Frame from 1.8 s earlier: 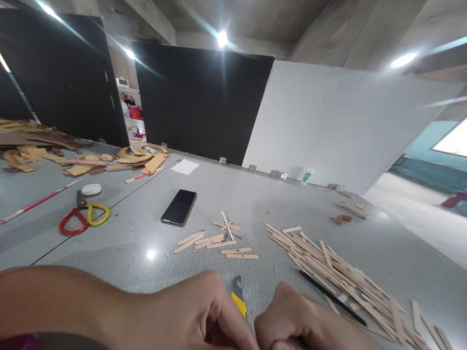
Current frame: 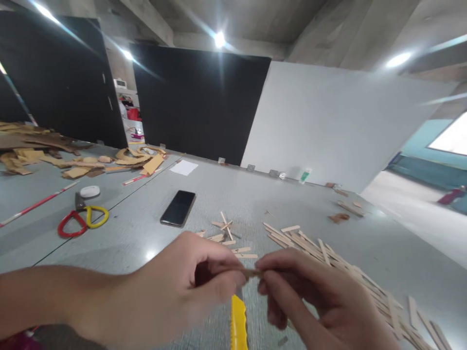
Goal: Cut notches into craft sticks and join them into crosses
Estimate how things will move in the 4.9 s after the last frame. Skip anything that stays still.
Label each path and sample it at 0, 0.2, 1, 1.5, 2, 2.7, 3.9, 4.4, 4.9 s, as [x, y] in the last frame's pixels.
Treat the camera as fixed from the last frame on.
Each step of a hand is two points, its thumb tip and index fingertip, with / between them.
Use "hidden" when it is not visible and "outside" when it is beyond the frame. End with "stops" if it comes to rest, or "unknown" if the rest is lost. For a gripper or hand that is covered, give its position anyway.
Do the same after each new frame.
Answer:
notched wooden craft stick: [254, 273] [296, 216] [268, 233] [267, 237] [254, 248] [254, 254] [258, 278] [251, 291] [247, 298]
notched wooden craft stick: hidden hidden hidden [258, 251] [256, 251] [256, 257] [268, 290] [256, 302] [252, 308]
notched wooden craft stick: [237, 251] [237, 251] [235, 252] [240, 249] [237, 247] [240, 250] [237, 304] [228, 310] [229, 310]
yellow utility knife: [239, 321] [239, 321] [239, 321] [239, 321] [239, 321] [239, 321] [224, 339] [215, 339] [215, 339]
left hand: [248, 268]/[242, 293] [235, 220]/[236, 229] [222, 248]/[223, 255] [240, 246]/[238, 253] [239, 252]/[240, 263] [247, 252]/[244, 276] [229, 333]/[239, 341] [229, 324]/[229, 314] [223, 303]/[227, 313]
right hand: [260, 268]/[255, 279] [313, 226]/[303, 220] [274, 231]/[271, 238] [275, 234]/[274, 246] [261, 243]/[256, 259] [258, 249]/[254, 262] [266, 277]/[263, 285] [258, 288]/[255, 298] [255, 298]/[250, 307]

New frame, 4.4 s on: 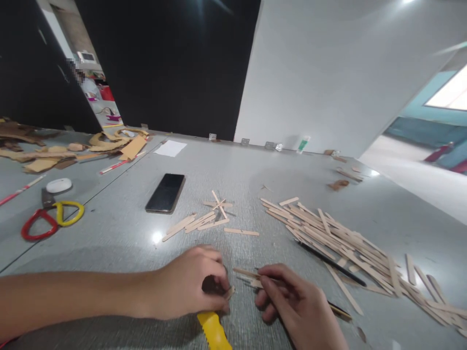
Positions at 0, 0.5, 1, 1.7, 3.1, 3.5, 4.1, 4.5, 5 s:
notched wooden craft stick: [250, 274] [246, 281] [246, 285] [260, 271] [252, 285] [254, 281] [257, 273] [252, 273] [252, 273]
notched wooden craft stick: [257, 284] [252, 291] [254, 295] [260, 306] hidden hidden [252, 301] [249, 297] [251, 301]
left hand: [229, 308]/[228, 299] [221, 288]/[225, 299] [222, 300]/[223, 306] [218, 285]/[230, 298] [227, 288]/[231, 297] [227, 287]/[231, 297] [230, 293]/[228, 298] [228, 283]/[227, 292] [226, 299]/[226, 300]
right hand: [258, 271]/[255, 279] [255, 281]/[251, 288] [256, 283]/[250, 290] [283, 303]/[264, 307] unknown

